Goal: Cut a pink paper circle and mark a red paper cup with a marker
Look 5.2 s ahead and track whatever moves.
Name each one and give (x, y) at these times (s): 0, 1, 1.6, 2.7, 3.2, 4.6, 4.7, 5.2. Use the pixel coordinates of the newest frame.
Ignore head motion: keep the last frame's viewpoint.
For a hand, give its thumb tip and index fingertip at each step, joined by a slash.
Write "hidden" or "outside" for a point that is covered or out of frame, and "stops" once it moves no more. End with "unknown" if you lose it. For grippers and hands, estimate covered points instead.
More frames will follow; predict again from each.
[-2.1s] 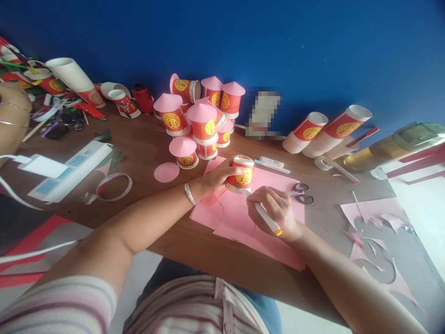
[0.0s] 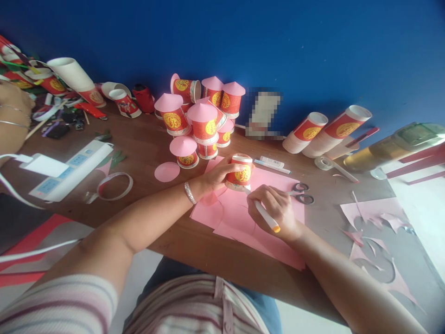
white marker with orange end: (264, 213) (265, 213) (266, 211) (263, 215) (263, 214) (269, 211) (266, 200) (266, 189)
left hand: (248, 167)/(252, 165) (246, 167)/(251, 163) (247, 166)/(250, 161) (245, 166)/(249, 163) (247, 168)/(250, 166) (245, 163)/(249, 159) (245, 163)/(250, 158) (247, 161)/(249, 154)
right hand: (255, 198)/(251, 205) (253, 199)/(252, 208) (255, 196)/(253, 205) (253, 199)/(250, 208) (253, 198)/(249, 205) (254, 196)/(250, 196) (255, 192)/(250, 190) (259, 184)/(253, 179)

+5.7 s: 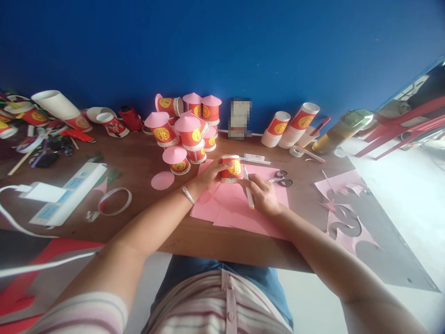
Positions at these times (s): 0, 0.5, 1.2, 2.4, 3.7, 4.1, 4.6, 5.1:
white marker with orange end: (249, 189) (251, 193) (256, 205) (258, 202) (258, 198) stops
left hand: (235, 162)/(239, 161) (237, 163)/(235, 164) (235, 162)/(239, 155) (240, 163)/(241, 165) (241, 167)/(240, 172) stops
right hand: (248, 184)/(236, 180) (243, 190)/(236, 180) (244, 194)/(242, 194) (244, 194)/(242, 194) (245, 190)/(243, 192) (245, 192)/(244, 193) (246, 189)/(243, 189) (245, 191)/(244, 193)

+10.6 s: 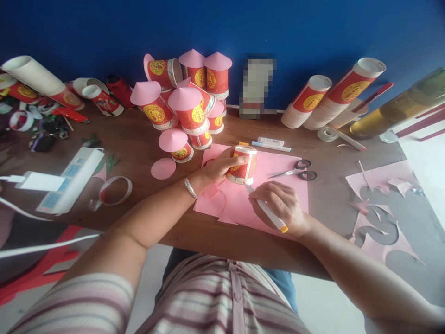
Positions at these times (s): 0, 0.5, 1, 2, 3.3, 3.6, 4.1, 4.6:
white marker with orange end: (268, 211) (266, 208) (268, 213) (269, 213) (271, 206) stops
right hand: (254, 195)/(250, 200) (252, 193)/(250, 197) (252, 197)/(249, 201) (252, 199)/(248, 204) (257, 193)/(254, 197) (257, 192)/(252, 195) (255, 190)/(253, 193) (258, 188)/(256, 193)

